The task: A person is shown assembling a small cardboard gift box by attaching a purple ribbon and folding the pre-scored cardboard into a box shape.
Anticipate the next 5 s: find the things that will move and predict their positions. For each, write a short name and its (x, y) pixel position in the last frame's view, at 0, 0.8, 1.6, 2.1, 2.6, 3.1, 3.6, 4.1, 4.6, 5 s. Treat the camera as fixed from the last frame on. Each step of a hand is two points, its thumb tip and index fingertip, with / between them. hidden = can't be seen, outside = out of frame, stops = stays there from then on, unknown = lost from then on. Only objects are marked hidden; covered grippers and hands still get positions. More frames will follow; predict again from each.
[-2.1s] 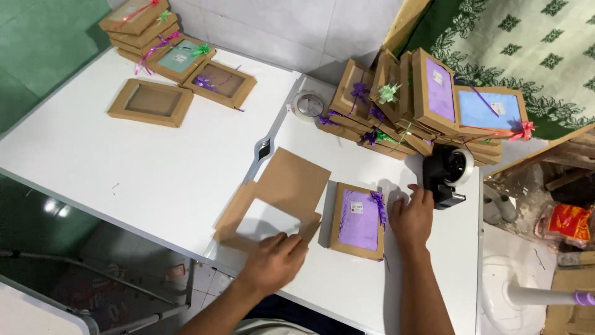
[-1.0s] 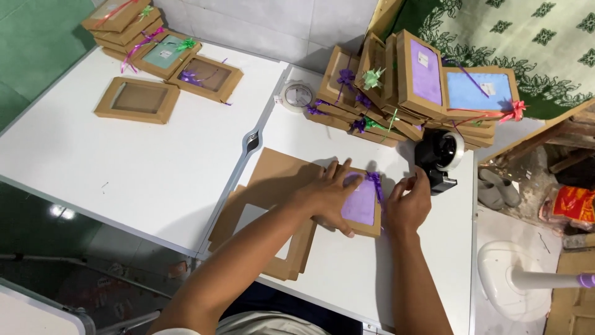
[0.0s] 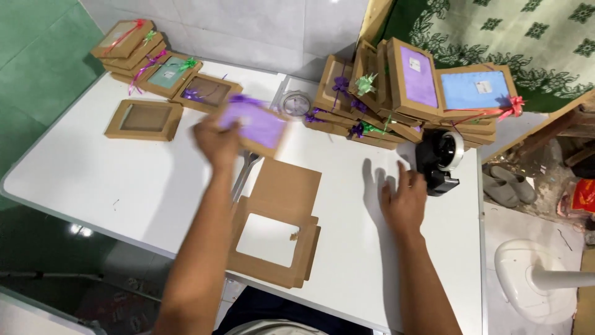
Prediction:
purple window gift box with purple ribbon: (252, 126) (194, 134) stops
flat cardboard box blank with window: (277, 218) (341, 211) (351, 205) (354, 198) (351, 192) (348, 206) (347, 213) (348, 220) (349, 227) (350, 220)
left hand: (241, 121)/(222, 117) (321, 214)/(313, 191) (327, 183)/(322, 172) (329, 174)/(319, 157) (325, 176)/(323, 162) (319, 174)/(331, 174) (329, 181)/(334, 172) (334, 188)/(338, 183) (344, 193)/(348, 187) (342, 186)/(343, 184)
right hand: (389, 180)/(400, 160) (376, 188)/(379, 182) (373, 189)/(390, 179) (388, 182)/(397, 174) (382, 190)/(393, 174) (389, 189)/(379, 189) (376, 197)/(380, 178) (365, 196)/(363, 191) (349, 194)/(350, 198) (368, 194)/(369, 193)

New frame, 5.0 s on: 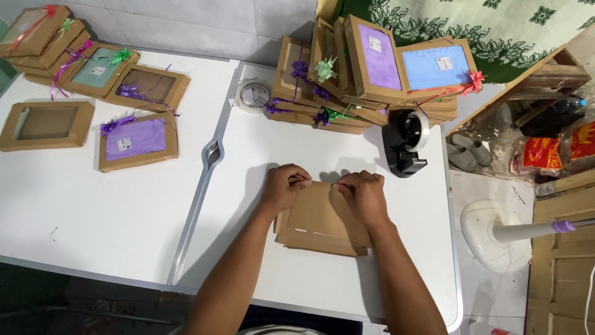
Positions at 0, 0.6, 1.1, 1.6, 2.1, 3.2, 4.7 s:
flat cardboard box blank with window: (322, 217) (320, 212) (320, 202) (329, 190) (329, 187) (325, 187) (323, 184)
left hand: (310, 182)/(311, 180) (304, 177)/(303, 173) (295, 167)/(296, 164) (285, 159)/(298, 161) (294, 175)/(300, 158) (299, 173)/(297, 164) (300, 178)/(298, 155)
right hand: (337, 187)/(338, 185) (343, 182)/(348, 181) (363, 185)/(350, 168) (359, 170)/(359, 173) (357, 169)/(362, 159) (366, 183)/(361, 164) (352, 188)/(349, 170)

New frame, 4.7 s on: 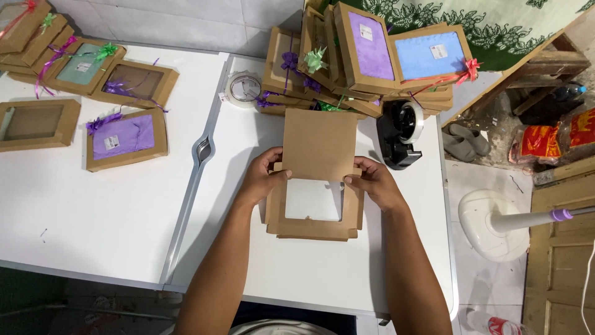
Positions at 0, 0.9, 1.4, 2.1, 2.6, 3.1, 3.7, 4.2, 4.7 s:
flat cardboard box blank with window: (316, 180) (317, 201) (314, 204) (310, 208) (314, 211) (313, 208) (319, 202) (319, 195) (328, 182)
left hand: (293, 174)/(290, 150) (291, 167)/(292, 151) (293, 176)/(294, 156) (294, 182)/(297, 167) (297, 185)/(301, 176) (299, 173)/(299, 173) (300, 172)/(299, 171) (291, 166)/(294, 157) (294, 171)/(295, 161)
right hand: (345, 183)/(343, 165) (349, 177)/(345, 171) (338, 182)/(337, 166) (336, 188)/(327, 182) (313, 183)/(314, 180) (316, 178)/(317, 179) (331, 173)/(329, 176) (338, 166)/(336, 171) (362, 160)/(362, 167)

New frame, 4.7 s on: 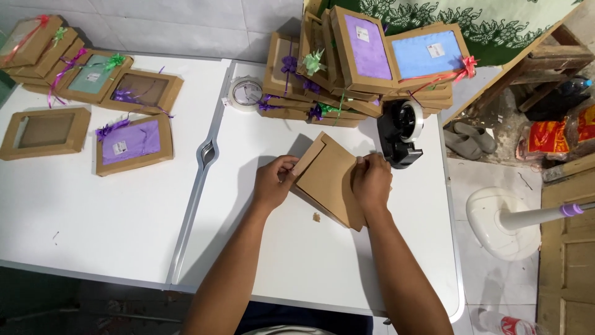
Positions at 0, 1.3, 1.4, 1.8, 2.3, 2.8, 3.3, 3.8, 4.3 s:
flat cardboard box blank with window: (330, 181) (328, 187) (329, 187) (330, 185) (329, 189) (330, 198) (332, 189) (330, 195) (324, 194)
left hand: (296, 171)/(297, 161) (280, 160)/(288, 153) (284, 158)/(291, 154) (293, 162)/(298, 160) (297, 172)/(299, 176) (305, 192)/(303, 190) (298, 171)/(303, 158) (299, 173)/(297, 159) (312, 180)/(303, 160)
right hand: (363, 159)/(364, 165) (356, 170)/(353, 151) (356, 170)/(353, 151) (356, 169)/(353, 151) (355, 170)/(352, 155) (352, 176)/(347, 159) (357, 169)/(350, 155) (352, 179)/(338, 162) (312, 212)/(322, 167)

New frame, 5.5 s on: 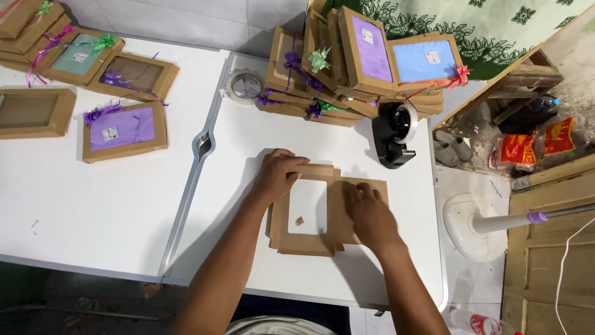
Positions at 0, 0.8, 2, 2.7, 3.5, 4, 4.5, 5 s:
left hand: (297, 173)/(306, 161) (299, 176)/(300, 171) (309, 191)/(303, 164) (308, 191)/(304, 168) (306, 191)/(303, 181) (307, 190)/(310, 178) (307, 193)/(311, 178) (307, 191)/(305, 172)
right hand: (362, 218)/(353, 194) (317, 180)/(310, 171) (327, 179)/(328, 164) (328, 177)/(329, 171) (320, 182)/(322, 179) (320, 180)/(320, 177) stops

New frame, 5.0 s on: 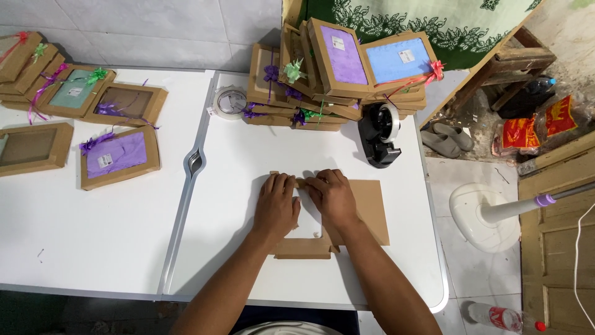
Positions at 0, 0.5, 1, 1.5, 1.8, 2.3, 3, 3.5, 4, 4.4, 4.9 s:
left hand: (298, 198)/(294, 180) (296, 196)/(293, 179) (286, 198)/(291, 173) (291, 197)/(287, 169) (294, 197)/(291, 181) (293, 197)/(291, 180) (293, 198)/(290, 190) (293, 198)/(295, 193) (292, 199)/(298, 193) (291, 198)/(296, 189) (287, 197)/(288, 171)
right hand: (311, 185)/(308, 181) (310, 185)/(309, 180) (321, 183)/(319, 180) (326, 178)/(323, 177) (331, 178)/(327, 173) (332, 177)/(327, 172) (327, 176)/(325, 172) (323, 180)/(324, 180) (320, 184)/(323, 185) (319, 185)/(322, 185) (314, 191)/(318, 183)

